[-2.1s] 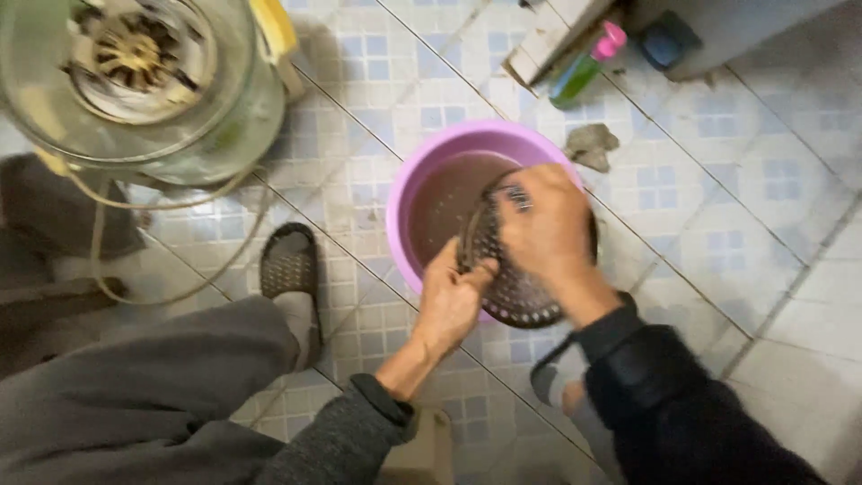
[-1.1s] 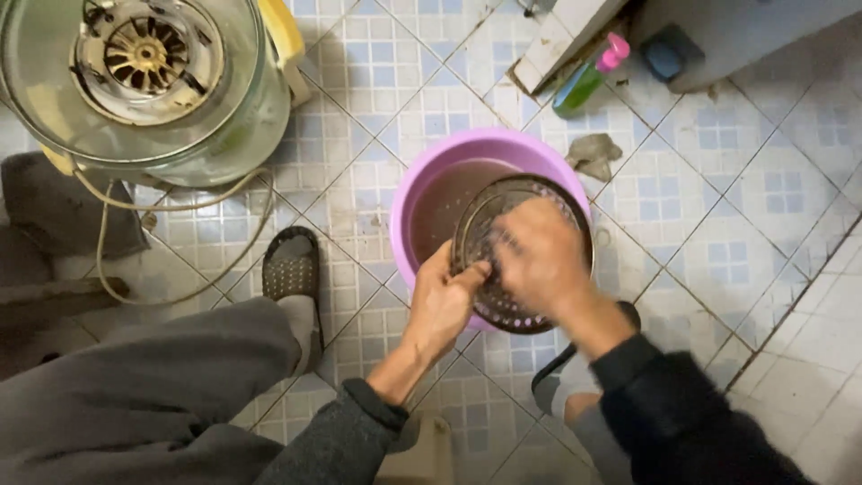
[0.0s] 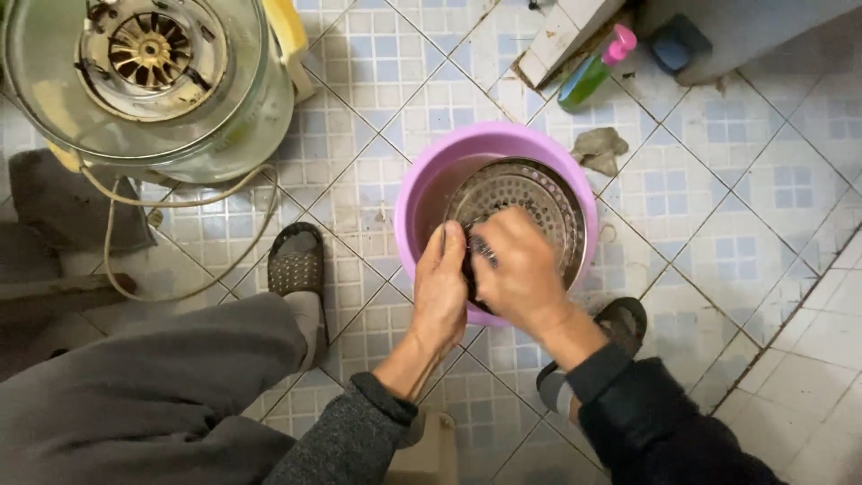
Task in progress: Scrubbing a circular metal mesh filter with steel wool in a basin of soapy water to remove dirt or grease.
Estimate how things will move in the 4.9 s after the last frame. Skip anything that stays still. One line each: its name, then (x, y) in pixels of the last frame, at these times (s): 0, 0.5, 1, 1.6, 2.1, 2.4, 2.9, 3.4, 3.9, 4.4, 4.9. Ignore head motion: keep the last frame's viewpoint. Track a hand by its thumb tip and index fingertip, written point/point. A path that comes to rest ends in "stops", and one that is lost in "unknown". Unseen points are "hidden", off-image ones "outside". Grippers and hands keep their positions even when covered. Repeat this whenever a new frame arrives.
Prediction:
round perforated metal filter: (516, 232) (512, 232) (525, 236) (521, 207) (537, 233) (537, 225) (541, 233) (539, 231) (543, 237) (556, 239) (546, 239)
steel wool scrubber: (481, 252) (546, 194) (537, 210) (578, 203) (567, 200) (531, 223) (505, 262) (520, 240) (557, 204) (563, 217) (542, 239)
left hand: (456, 224)/(468, 211) (473, 226)/(473, 208) (467, 217)/(484, 210) (450, 210)/(468, 195) (477, 212)/(497, 216) (481, 212)/(497, 215) (478, 206)/(502, 214) (478, 208)/(501, 217) (480, 207)/(506, 215) (488, 210)/(513, 221) (480, 202)/(510, 211)
right hand: (483, 241)/(480, 225) (530, 193)/(544, 169) (514, 217)/(515, 204) (561, 197)/(573, 184) (559, 194)/(568, 184) (512, 222)/(514, 219) (497, 239)/(503, 237) (512, 223)/(519, 219) (524, 207)/(534, 201) (526, 211)/(537, 217) (519, 221)/(533, 213)

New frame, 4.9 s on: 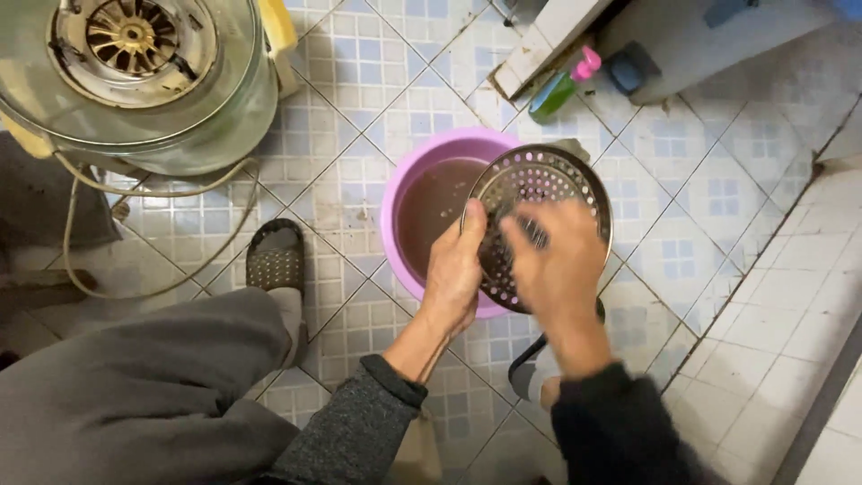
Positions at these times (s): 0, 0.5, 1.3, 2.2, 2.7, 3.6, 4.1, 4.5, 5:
round perforated metal filter: (537, 229) (543, 228) (545, 233) (548, 227) (549, 226) (550, 234) (558, 213) (568, 219) (561, 226)
steel wool scrubber: (531, 230) (542, 212) (537, 257) (537, 245) (570, 217) (534, 239) (606, 215) (682, 249) (669, 250)
left hand: (481, 194)/(503, 205) (493, 203)/(511, 213) (503, 212)/(511, 210) (503, 211)/(516, 221) (499, 214)/(513, 217) (502, 221)/(517, 228) (507, 211)/(512, 215) (513, 214)/(506, 206) (507, 224)/(497, 210)
right hand: (510, 214)/(523, 207) (512, 202)/(526, 207) (513, 231)/(524, 236) (517, 214)/(532, 223) (541, 204)/(550, 209) (516, 218)/(525, 225) (572, 203)/(586, 199) (660, 213)/(666, 211) (648, 214)/(654, 214)

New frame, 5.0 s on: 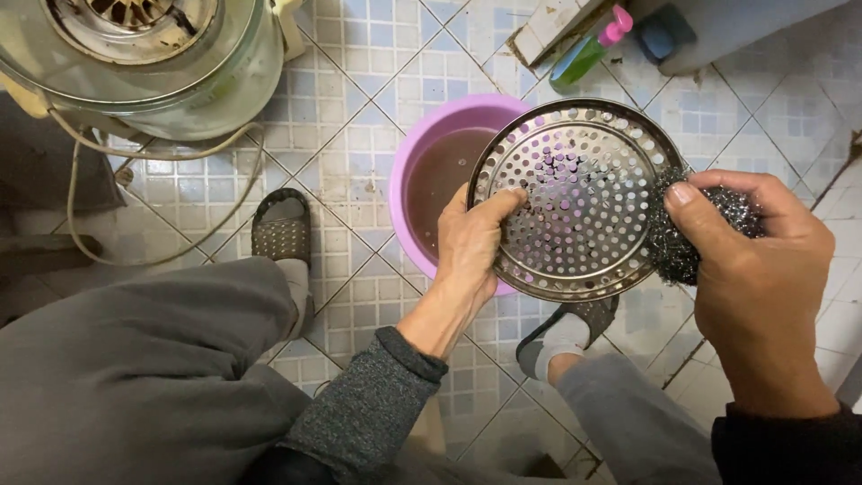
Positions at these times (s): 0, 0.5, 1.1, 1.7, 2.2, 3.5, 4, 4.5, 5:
round perforated metal filter: (578, 201) (575, 202) (597, 218) (581, 219) (578, 217) (563, 220) (579, 237) (582, 242) (579, 232)
steel wool scrubber: (698, 228) (697, 231) (624, 214) (600, 177) (575, 201) (582, 196) (542, 238) (574, 198) (534, 243)
left hand: (520, 198)/(509, 184) (522, 194)/(507, 180) (525, 175)/(540, 210) (522, 191)/(533, 195) (515, 193)/(524, 203) (503, 184)/(515, 197) (516, 184)/(525, 211) (519, 188)/(526, 214) (505, 185)/(516, 215)
right hand: (677, 187)/(683, 188) (674, 191)/(680, 191) (597, 203)/(620, 188) (580, 166)/(582, 176) (560, 185)/(562, 198) (552, 209)/(593, 166) (546, 226)/(552, 210) (556, 201)/(564, 188) (529, 228)/(532, 216)

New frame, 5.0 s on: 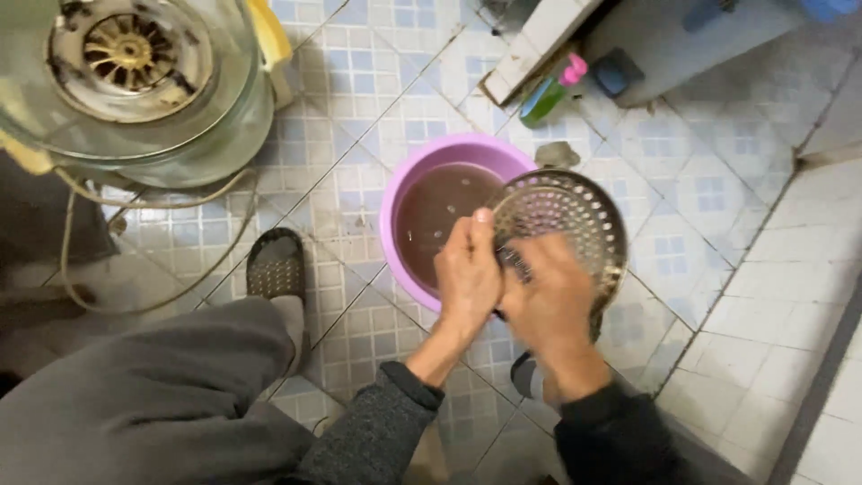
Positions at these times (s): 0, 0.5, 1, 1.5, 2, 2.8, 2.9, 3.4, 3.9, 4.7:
round perforated metal filter: (554, 248) (551, 256) (559, 223) (562, 228) (556, 244) (556, 251) stops
steel wool scrubber: (515, 261) (533, 232) (629, 221) (634, 234) (565, 239) (552, 244) (577, 215) (547, 238) (565, 223) (551, 239)
left hand: (483, 210)/(496, 236) (492, 217)/(501, 244) (466, 211)/(487, 239) (491, 207)/(506, 213) (503, 230)/(508, 238) (498, 237)/(503, 246) (500, 239)/(506, 249) (497, 234)/(503, 245) (499, 241)/(506, 253) (497, 241)/(503, 253)
right hand: (509, 247)/(510, 237) (525, 226)/(532, 221) (605, 208)/(638, 183) (618, 219)/(625, 204) (545, 237)/(548, 229) (532, 239)/(540, 233) (559, 213)/(568, 204) (528, 226)/(539, 229) (540, 226)/(547, 229) (526, 232)/(533, 240)

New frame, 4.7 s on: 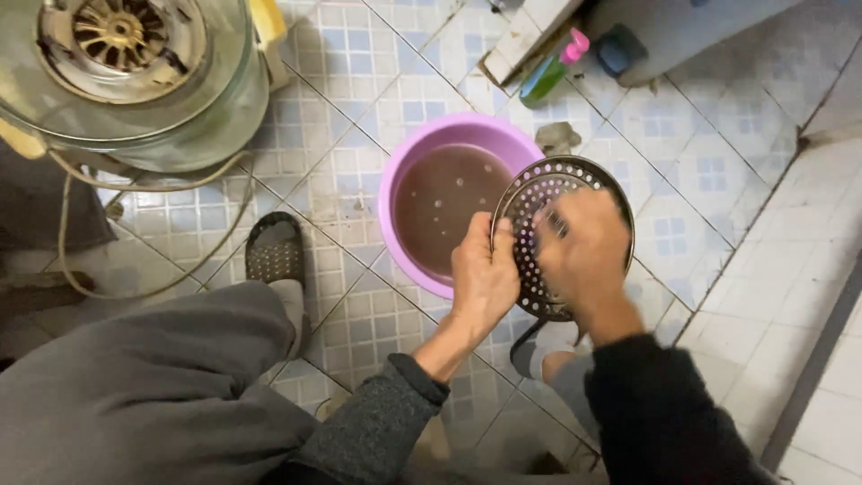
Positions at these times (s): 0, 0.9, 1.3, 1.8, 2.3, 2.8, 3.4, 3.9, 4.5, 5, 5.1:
round perforated metal filter: (562, 238) (565, 236) (561, 202) (569, 209) (553, 200) (561, 207) (566, 211) stops
steel wool scrubber: (555, 224) (532, 249) (642, 216) (644, 208) (570, 235) (591, 233) (589, 223) (544, 245) (550, 243) (527, 251) (550, 244)
left hand: (501, 225)/(507, 237) (497, 220)/(506, 231) (496, 217)/(498, 219) (510, 197)/(523, 204) (513, 200)/(527, 223) (503, 203)/(520, 230) (506, 211)/(519, 236) (506, 209)/(522, 236) (504, 203)/(528, 233) (502, 202)/(525, 224) (507, 208)/(528, 230)
right hand: (531, 217)/(538, 225) (520, 229)/(527, 236) (625, 189)/(630, 186) (622, 191)/(629, 185) (559, 224)/(561, 228) (558, 230)/(559, 233) (559, 224)/(560, 228) (532, 237)/(534, 237) (534, 232)/(536, 233) (526, 237)/(525, 241) (532, 234)/(533, 234)

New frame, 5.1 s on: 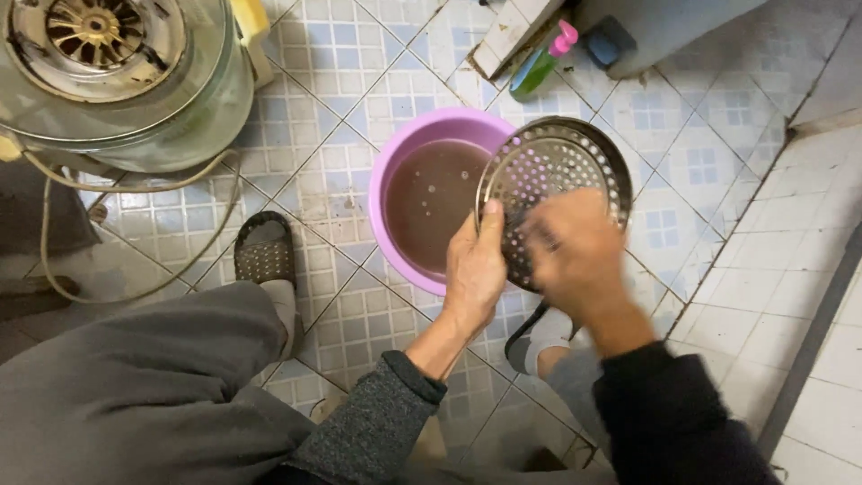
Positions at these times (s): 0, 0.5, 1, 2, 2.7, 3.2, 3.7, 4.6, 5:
round perforated metal filter: (554, 203) (551, 207) (539, 175) (549, 183) (547, 175) (535, 183) (541, 185) (549, 198) (548, 204)
steel wool scrubber: (540, 234) (512, 252) (567, 194) (558, 191) (522, 220) (527, 209) (563, 184) (625, 182) (520, 237)
left hand: (495, 198)/(517, 221) (489, 202)/(510, 224) (511, 223)/(503, 196) (490, 195)/(512, 202) (481, 190)/(502, 194) (479, 191)/(502, 195) (479, 192)/(504, 202) (497, 192)/(502, 190) (501, 191)/(505, 213)
right hand: (521, 224)/(522, 225) (501, 247)/(503, 244) (551, 222)/(586, 156) (539, 224)/(558, 196) (521, 246)/(531, 215) (533, 229)/(544, 203) (543, 229)/(555, 202) (610, 203)/(627, 170) (530, 255)/(539, 232)

